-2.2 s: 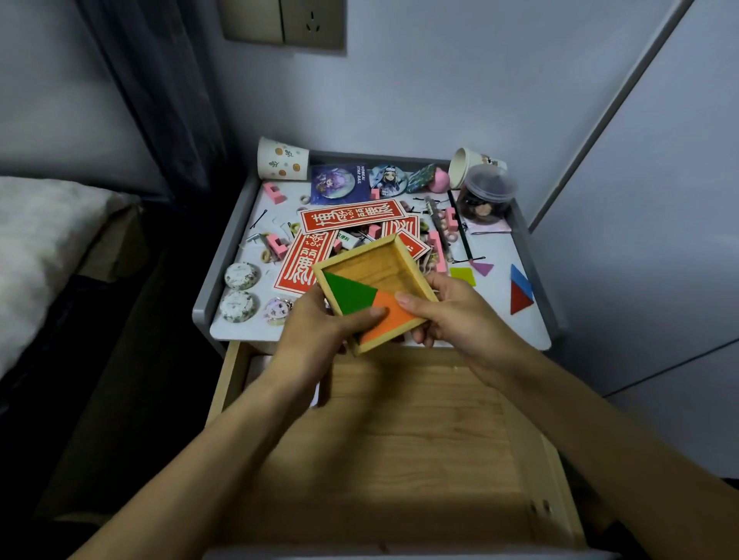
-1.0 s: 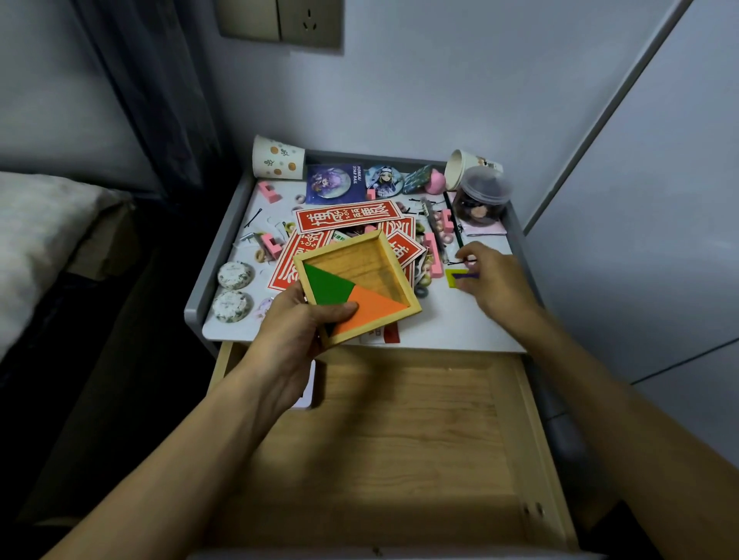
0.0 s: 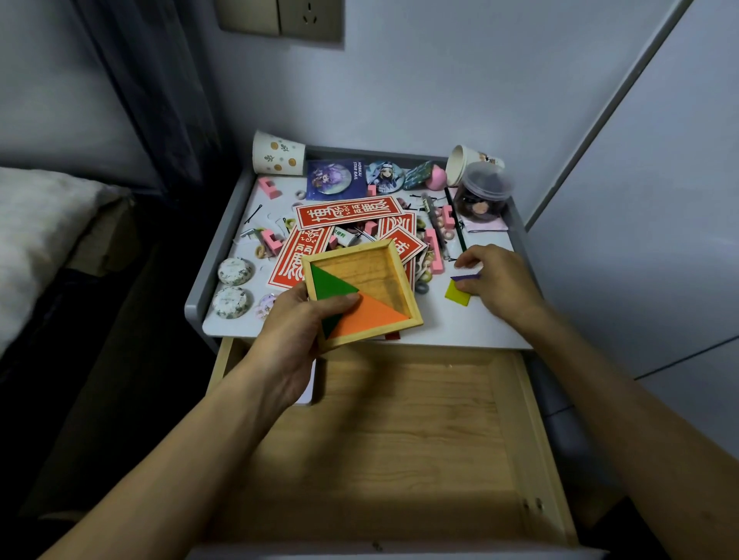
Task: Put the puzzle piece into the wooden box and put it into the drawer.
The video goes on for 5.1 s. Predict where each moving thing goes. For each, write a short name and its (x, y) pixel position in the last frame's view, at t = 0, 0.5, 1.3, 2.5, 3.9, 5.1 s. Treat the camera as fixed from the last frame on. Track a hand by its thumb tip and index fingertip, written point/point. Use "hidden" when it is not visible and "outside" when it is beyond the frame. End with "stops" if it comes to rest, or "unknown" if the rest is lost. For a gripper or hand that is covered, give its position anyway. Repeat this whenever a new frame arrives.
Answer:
wooden tangram tray: (363, 294) (363, 295) (375, 306) (360, 312) (366, 318) (378, 322)
dark purple triangle piece: (464, 277) (461, 288) (414, 279) (394, 335) (400, 339) (413, 346)
yellow square piece: (458, 293) (454, 290) (390, 295) (374, 307) (388, 317) (400, 323)
pink triangle piece: (479, 271) (479, 271) (479, 271) (479, 271) (507, 259) (482, 240)
blue parallelogram piece: (517, 280) (517, 280) (517, 280) (517, 280) hidden (463, 257)
left hand: (358, 299)/(353, 281) (358, 299)/(355, 282) (371, 313)/(364, 287) (368, 307)/(357, 290) (373, 308)/(357, 293) (368, 302)/(373, 299)
right hand: (457, 284)/(460, 263) (449, 301)/(461, 281) (393, 289)/(398, 276) (385, 318)/(384, 310) (489, 265)/(492, 262) (457, 251)/(462, 240)

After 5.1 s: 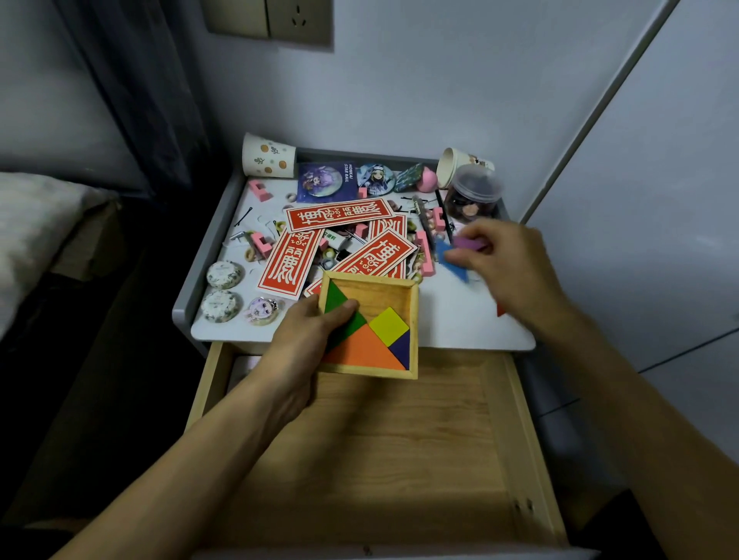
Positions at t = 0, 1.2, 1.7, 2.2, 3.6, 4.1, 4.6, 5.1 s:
wooden tangram tray: (367, 324) (371, 337) (371, 335) (366, 333) (361, 336) (355, 330) (349, 317) (320, 353)
dark purple triangle piece: (402, 349) (407, 359) (407, 357) (402, 354) (397, 358) (391, 348) (387, 339) (359, 380)
yellow square piece: (388, 326) (391, 340) (388, 337) (386, 331) (382, 336) (374, 327) (368, 314) (345, 352)
pink triangle piece: (468, 242) (367, 316) (366, 321) (365, 318) (363, 323) (354, 316) (346, 302) (322, 336)
blue parallelogram piece: (451, 260) (353, 301) (351, 300) (348, 299) (347, 302) (336, 297) (331, 286) (314, 314)
red triangle piece: (500, 311) (500, 311) (500, 311) (500, 311) (388, 303) (377, 294) (371, 284) (356, 324)
left hand: (357, 305)/(362, 302) (358, 310)/(366, 308) (355, 301)/(364, 306) (361, 302)/(358, 302) (356, 301)/(355, 301) (348, 297)/(347, 299) (345, 310)/(332, 290) (305, 347)/(303, 323)
right hand: (445, 253)/(450, 242) (362, 318)/(371, 311) (366, 299)/(377, 297) (375, 294)/(380, 284) (382, 296)/(389, 289) (381, 303)/(380, 307) (373, 328)/(371, 316) (357, 358)/(349, 363)

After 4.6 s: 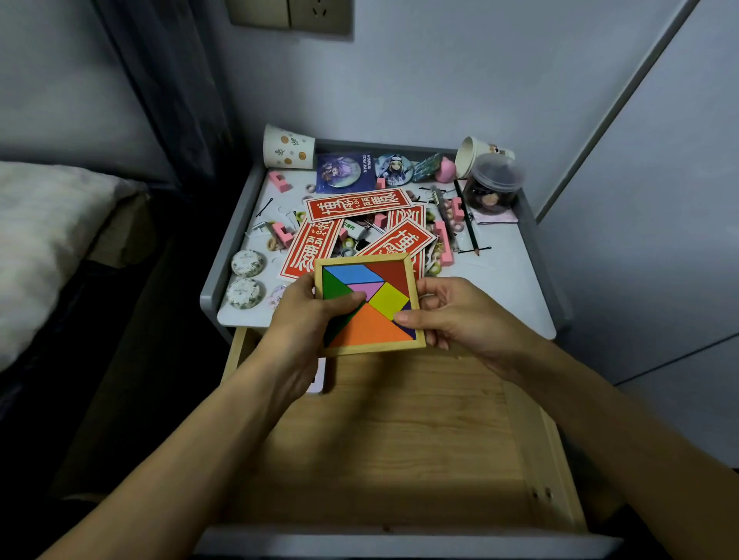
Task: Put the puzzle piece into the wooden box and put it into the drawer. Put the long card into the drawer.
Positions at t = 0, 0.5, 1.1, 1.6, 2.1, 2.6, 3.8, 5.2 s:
wooden tangram tray: (369, 305) (344, 334) (291, 439) (285, 437) stops
dark purple triangle piece: (408, 327) (381, 363) (313, 459) (308, 455) stops
yellow square piece: (388, 301) (367, 336) (304, 438) (299, 435) stops
pink triangle piece: (367, 290) (347, 318) (290, 426) (285, 422) stops
blue parallelogram piece: (352, 274) (339, 296) (289, 411) (279, 408) stops
red triangle piece: (393, 271) (379, 307) (314, 413) (309, 410) stops
long red card with white characters: (311, 248) (311, 248) (311, 248) (311, 248) (311, 248) (311, 252) (280, 275) (293, 231)
long red card with white characters: (395, 244) (395, 244) (395, 244) (395, 244) (395, 244) (379, 263) (377, 299) (265, 240)
left hand: (367, 297)/(353, 278) (329, 332)/(326, 309) (212, 382)/(215, 379) (215, 379)/(218, 385) (218, 364)/(210, 368) (288, 253)/(283, 246) (275, 276)/(276, 276) (254, 223)/(264, 224)
right hand: (394, 315)/(391, 304) (379, 343)/(371, 348) (310, 443)/(311, 446) (304, 428)/(312, 440) (306, 421)/(315, 431) (386, 273)/(397, 261) (400, 253)/(395, 247) (365, 216)/(340, 185)

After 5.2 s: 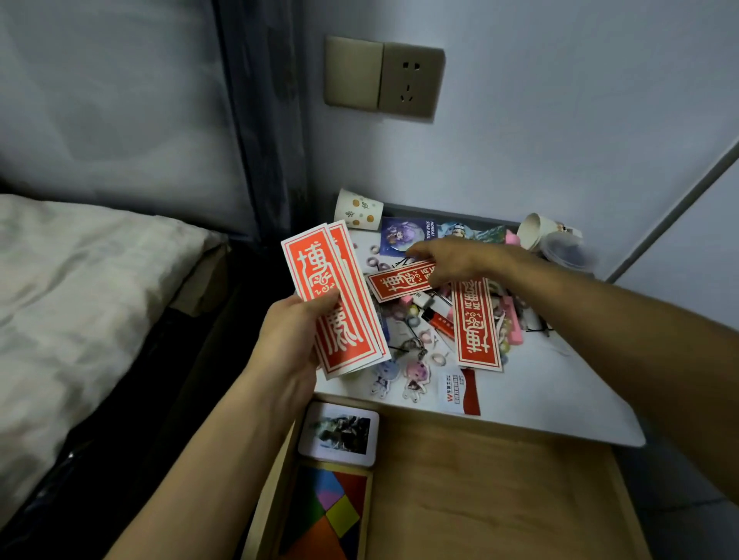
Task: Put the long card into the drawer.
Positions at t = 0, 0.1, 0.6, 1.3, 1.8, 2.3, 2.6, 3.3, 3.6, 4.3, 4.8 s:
long red card with white characters: (360, 294) (363, 293) (379, 294) (398, 312) (417, 335) (421, 351) (403, 321) hidden hidden hidden hidden
long red card with white characters: (331, 300) (334, 299) (351, 302) (368, 316) (389, 337) (392, 343) (381, 331) (426, 361) (455, 326) (479, 349) (474, 353)
long red card with white characters: (410, 278) (410, 279) (470, 286) (478, 296) (489, 338) (514, 359) (516, 342) (480, 421) hidden hidden hidden
long red card with white characters: (476, 320) (476, 320) (476, 320) (476, 317) (454, 324) (477, 368) (471, 328) hidden hidden hidden hidden
left hand: (338, 292)/(344, 292) (339, 292)/(345, 293) (357, 297)/(363, 298) (374, 313)/(378, 313) (399, 334)/(400, 330) (410, 348)/(415, 339) (397, 332)/(404, 331) (442, 363)/(438, 346) (470, 377)/(473, 373) (453, 384)/(455, 385) (459, 383)/(451, 351)
right hand: (430, 285)/(406, 251) (428, 281)/(404, 254) (474, 281)/(474, 281) (477, 294)/(483, 284) (491, 334)/(484, 329) (512, 349)/(504, 357) (516, 336)/(508, 330) (451, 374)/(448, 377) (471, 355)/(462, 362) (490, 339)/(533, 294) (493, 344)/(547, 300)

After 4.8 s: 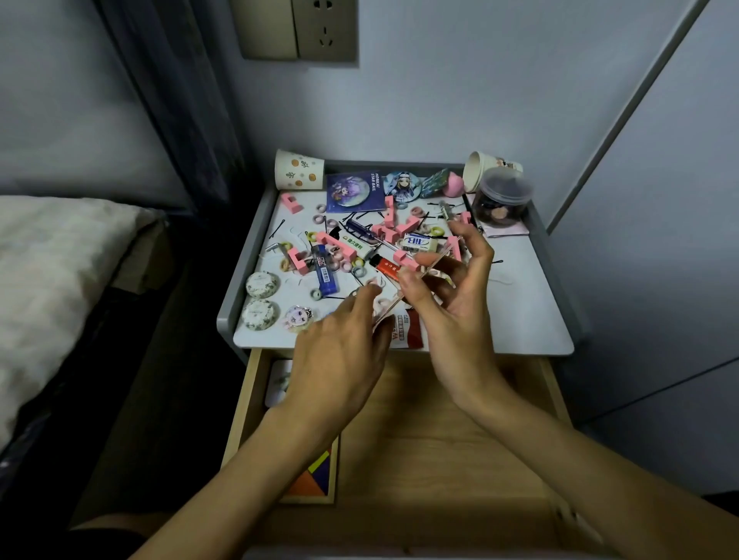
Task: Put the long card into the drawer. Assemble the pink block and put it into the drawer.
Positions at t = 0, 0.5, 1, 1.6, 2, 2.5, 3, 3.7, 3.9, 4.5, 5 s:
long red card with white characters: (406, 289) (387, 298) (380, 450) (362, 426) stops
pink notched block: (336, 245) (336, 245) (336, 245) (336, 245) (336, 245) (336, 245) (336, 245) (345, 227) (352, 220) (307, 258) (372, 300)
pink notched block: (389, 210) (389, 210) (389, 210) (389, 210) (389, 210) (389, 210) (389, 210) (394, 209) (393, 202) (388, 179) (409, 311)
left hand: (390, 316)/(382, 289) (366, 305)/(366, 316) (268, 384)/(252, 382) (274, 384)/(266, 383) (279, 384)/(273, 382) (294, 330)/(295, 324) (335, 232)/(342, 221) (332, 216)/(333, 213) (337, 228)/(334, 224) (314, 266)/(314, 219) (370, 301)/(381, 255)
right hand: (406, 272)/(449, 223) (404, 302)/(406, 281) (385, 442)/(382, 445) (370, 415)/(376, 416) (363, 416)/(369, 406) (379, 348)/(376, 346) (417, 206)/(400, 205) (408, 200)/(407, 204) (404, 197)/(408, 202) (391, 189)/(390, 181) (409, 307)/(400, 307)

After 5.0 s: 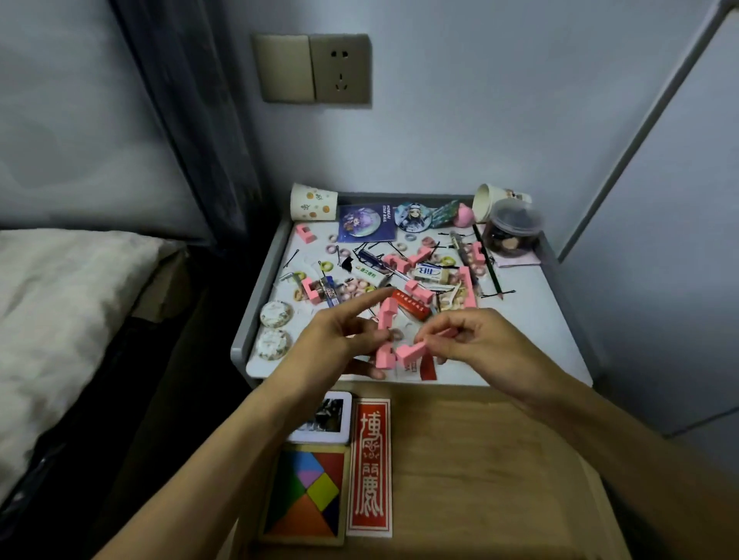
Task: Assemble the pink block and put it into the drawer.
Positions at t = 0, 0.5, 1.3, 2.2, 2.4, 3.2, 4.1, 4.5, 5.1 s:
pink notched block: (386, 334) (403, 341) (403, 352) (393, 336) (394, 343) (397, 348) (409, 363) (413, 365) (406, 365)
pink notched block: (423, 345) (430, 330) (418, 345) (403, 318) (406, 325) (405, 331) (420, 345) (435, 362) (408, 342)
pink notched block: (468, 286) (468, 286) (468, 286) (468, 286) (468, 286) (467, 288) (439, 320) (423, 330) (417, 333)
left hand: (383, 335)/(395, 288) (404, 336)/(406, 305) (403, 322)/(405, 320) (368, 307)/(377, 306) (375, 314)/(381, 309) (383, 320)/(385, 320) (394, 338)/(396, 327) (395, 340)/(399, 330) (388, 335)/(395, 329)
right hand: (423, 341)/(414, 341) (431, 318)/(421, 299) (408, 334)/(407, 304) (410, 342)/(406, 309) (411, 345)/(405, 314) (457, 276)/(465, 282) (428, 325)/(422, 305) (419, 332)/(408, 306) (409, 351)/(400, 306)

